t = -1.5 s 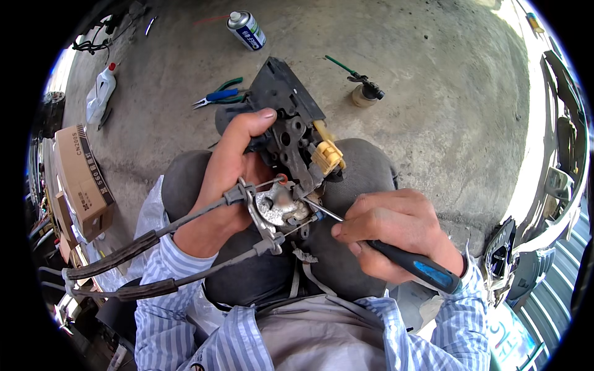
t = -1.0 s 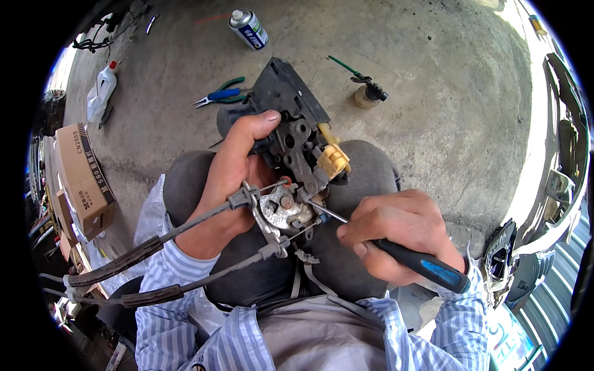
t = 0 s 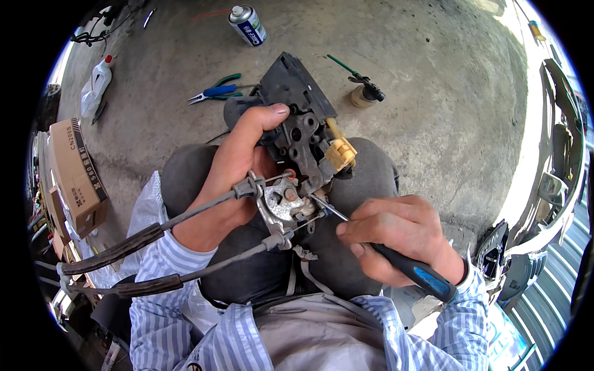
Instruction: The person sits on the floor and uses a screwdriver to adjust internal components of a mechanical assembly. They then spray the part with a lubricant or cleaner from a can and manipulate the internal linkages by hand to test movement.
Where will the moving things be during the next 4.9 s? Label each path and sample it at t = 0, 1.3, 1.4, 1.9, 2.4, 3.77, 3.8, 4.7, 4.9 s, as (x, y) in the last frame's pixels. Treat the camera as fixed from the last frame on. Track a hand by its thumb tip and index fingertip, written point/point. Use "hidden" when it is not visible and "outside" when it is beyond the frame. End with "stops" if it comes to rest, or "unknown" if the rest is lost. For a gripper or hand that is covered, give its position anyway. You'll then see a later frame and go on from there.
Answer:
black and blue screwdriver: (384, 250) (389, 263) (385, 267) (378, 264) (384, 262) (393, 233) (393, 231) (388, 234) (382, 237)
left hand: (277, 106)/(316, 120) (268, 115)/(316, 125) (275, 113)/(314, 125) (277, 110)/(313, 121) (283, 103)/(321, 121) (272, 100)/(314, 113) (272, 99)/(314, 113) (257, 110)/(295, 110) (261, 108)/(296, 110)
right hand: (360, 241)/(351, 237) (361, 256)/(358, 251) (361, 258)/(355, 250) (352, 255)/(342, 247) (355, 253)/(351, 246) (369, 231)/(361, 224) (369, 231)/(361, 224) (357, 227)/(349, 221) (353, 222)/(347, 217)

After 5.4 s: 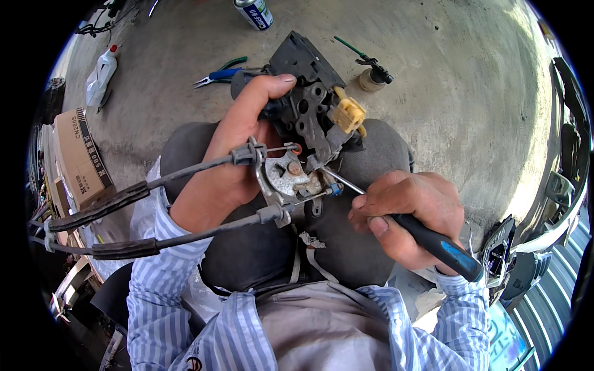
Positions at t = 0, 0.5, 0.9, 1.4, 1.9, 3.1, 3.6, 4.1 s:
car door latch assembly with cables: (311, 118) (318, 126) (316, 120) (308, 117) (314, 122) (321, 129) (320, 127) (316, 123)
black and blue screwdriver: (401, 220) (400, 233) (390, 230) (398, 218) (414, 212) (389, 268) (375, 270) (364, 279)
left hand: (283, 76)/(318, 95) (293, 78)/(330, 91) (286, 73)/(318, 84) (285, 78)/(318, 92) (282, 79)/(328, 97) (291, 86)/(330, 98) (294, 85)/(329, 97) (286, 78)/(324, 91)
right hand: (373, 214)/(371, 212) (370, 225)/(365, 217) (368, 218)/(356, 208) (363, 209)/(358, 206) (382, 209)/(375, 205) (369, 247)/(349, 238) (359, 245)/(341, 232) (341, 253)/(337, 238)

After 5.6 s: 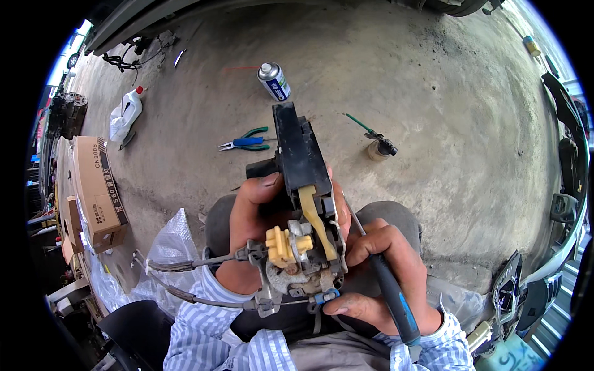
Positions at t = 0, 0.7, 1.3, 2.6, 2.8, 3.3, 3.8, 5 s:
car door latch assembly with cables: (303, 213) (287, 188) (293, 189) (324, 200) (324, 200) (325, 201) (329, 202) (336, 202)
black and blue screwdriver: (383, 272) (349, 234) (405, 305) (391, 298) (396, 297) (389, 298) (392, 300) (380, 305)
left hand: (264, 170)/(329, 174) (260, 154)/(310, 168) (257, 157)/(312, 156) (301, 181)/(339, 175) (302, 179)/(341, 176) (302, 177)/(340, 173) (301, 180)/(342, 174) (303, 179)/(349, 180)
right hand: (324, 311)/(355, 259) (289, 282)/(337, 227) (376, 301)/(378, 277) (368, 276)/(372, 261) (371, 281)/(376, 266) (366, 285)/(372, 267) (370, 286)/(374, 270) (362, 295)/(369, 272)

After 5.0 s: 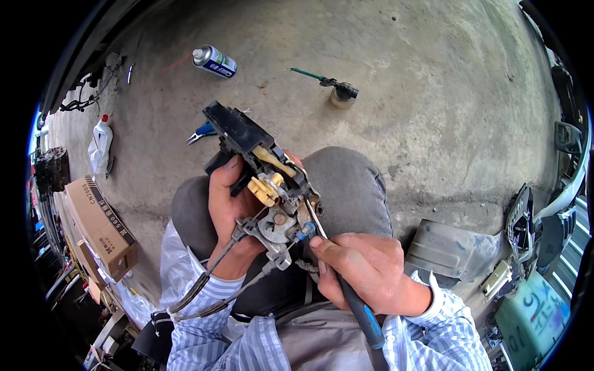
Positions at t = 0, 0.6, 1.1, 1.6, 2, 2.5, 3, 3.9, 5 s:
car door latch assembly with cables: (267, 173) (270, 177) (273, 177) (274, 175) (271, 175) (271, 176) (265, 180) (262, 179) (261, 191)
black and blue screwdriver: (344, 282) (346, 289) (346, 289) (342, 286) (351, 289) (360, 294) (361, 290) (360, 284) (364, 279)
left hand: (224, 160)/(277, 144) (221, 169)/(279, 149) (226, 180)/(279, 147) (224, 165)/(277, 145) (222, 168)/(282, 148) (226, 173)/(284, 147) (231, 158)/(273, 137) (229, 155)/(274, 135) (225, 169)/(272, 142)
right hand: (325, 271)/(320, 247) (325, 274)/(320, 247) (328, 277)/(321, 250) (329, 272)/(323, 251) (335, 282)/(327, 257) (343, 289)/(336, 266) (345, 286)/(336, 264) (345, 283)/(339, 257) (343, 273)/(334, 259)

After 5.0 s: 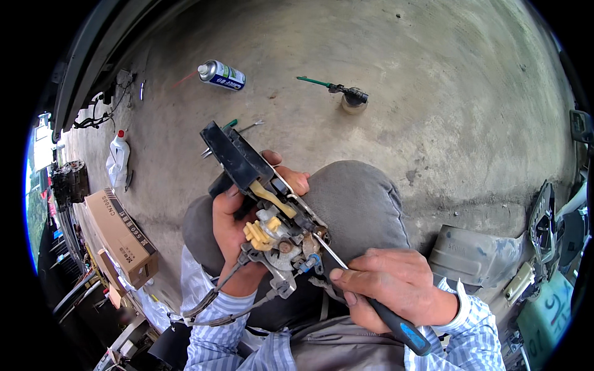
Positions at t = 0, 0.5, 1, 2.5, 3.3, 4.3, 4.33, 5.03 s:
car door latch assembly with cables: (266, 208) (260, 205) (258, 205) (266, 194) stops
black and blue screwdriver: (370, 299) (373, 297) (381, 294) (378, 276) (386, 271) (388, 270) (388, 266) (391, 275)
left hand: (229, 187)/(276, 157) (229, 186)/(274, 158) (229, 192)/(278, 156) (239, 174)/(280, 154) (240, 178)/(282, 154) (233, 191)/(284, 153) (233, 189)/(285, 153) (239, 176)/(283, 155)
right hand: (350, 292)/(339, 279) (350, 287)/(341, 273) (355, 286)/(347, 275) (350, 264)/(342, 258) (355, 266)/(342, 258) (358, 267)/(345, 259) (359, 268)/(347, 260) (365, 268)/(353, 265)

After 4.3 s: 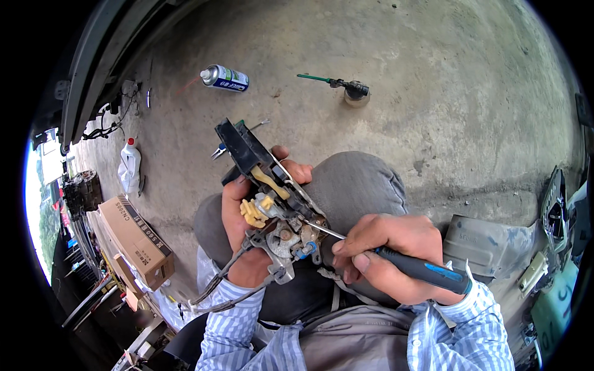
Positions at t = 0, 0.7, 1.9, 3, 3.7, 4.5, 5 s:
car door latch assembly with cables: (265, 191) (270, 191) (276, 185) (284, 185) (288, 188) (290, 190) (292, 191)
black and blue screwdriver: (386, 254) (389, 263) (390, 247) (397, 221) (400, 210) (400, 215) (403, 217)
left hand: (234, 185)/(284, 149) (242, 174)/(283, 150) (244, 166)/(285, 144) (246, 164)/(291, 141) (249, 165)/(294, 141) (247, 168)/(294, 141) (246, 170)/(293, 145)
right hand: (358, 257)/(344, 248) (362, 257)/(351, 253) (363, 242)/(350, 247) (374, 226)/(356, 230) (377, 217)/(359, 224) (380, 222)/(362, 227) (383, 222)/(366, 227)

